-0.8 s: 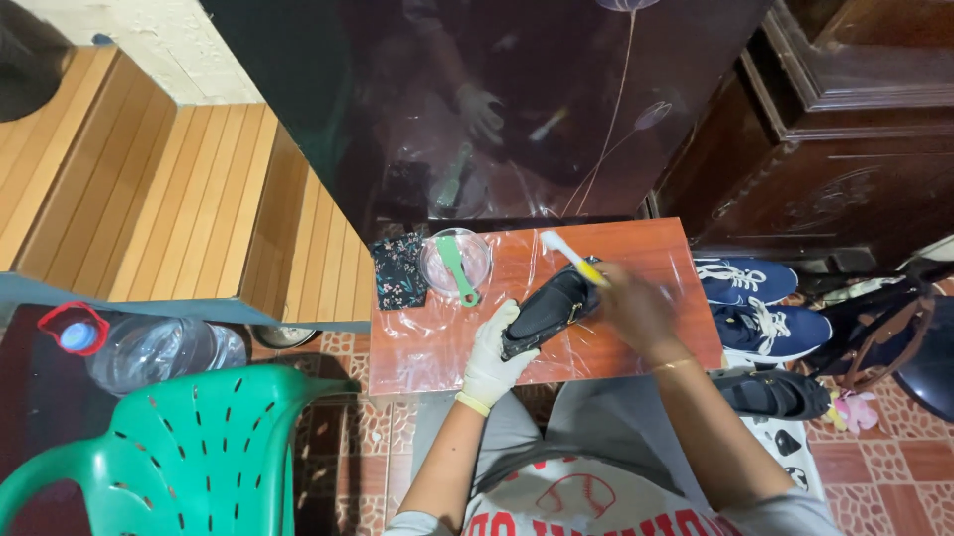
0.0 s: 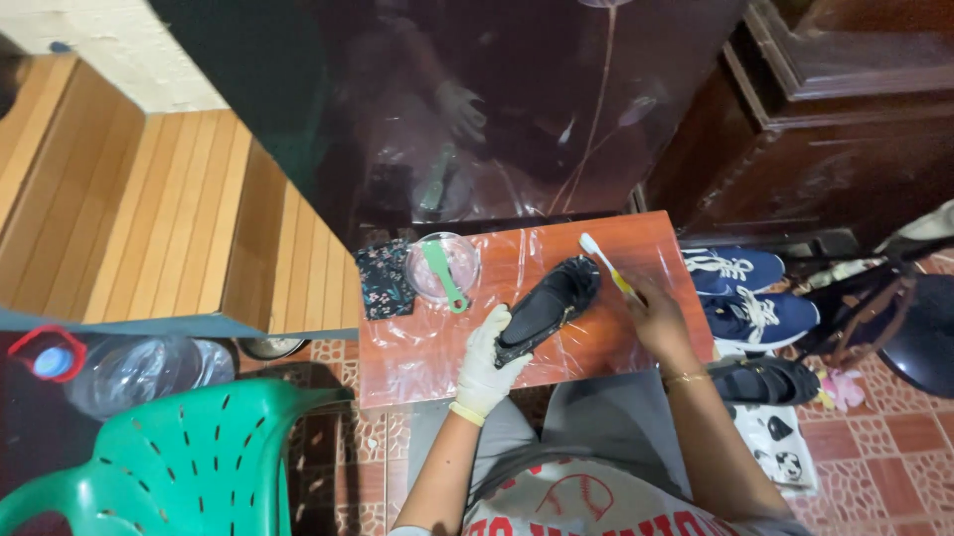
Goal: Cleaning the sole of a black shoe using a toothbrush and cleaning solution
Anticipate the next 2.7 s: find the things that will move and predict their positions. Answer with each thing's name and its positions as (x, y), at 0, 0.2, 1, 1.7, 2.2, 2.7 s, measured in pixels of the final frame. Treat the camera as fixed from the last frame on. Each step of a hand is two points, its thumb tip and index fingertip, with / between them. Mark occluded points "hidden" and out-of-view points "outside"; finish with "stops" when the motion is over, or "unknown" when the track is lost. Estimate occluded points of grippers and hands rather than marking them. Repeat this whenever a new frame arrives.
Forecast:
yellow and white toothbrush: (616, 275) (633, 298) (617, 307) (635, 302) (616, 295) (624, 288)
right hand: (624, 294)/(619, 273) (631, 315)/(639, 297) (629, 326)/(630, 317) (648, 320)/(646, 305) (627, 318)/(626, 302) (631, 305)/(631, 295)

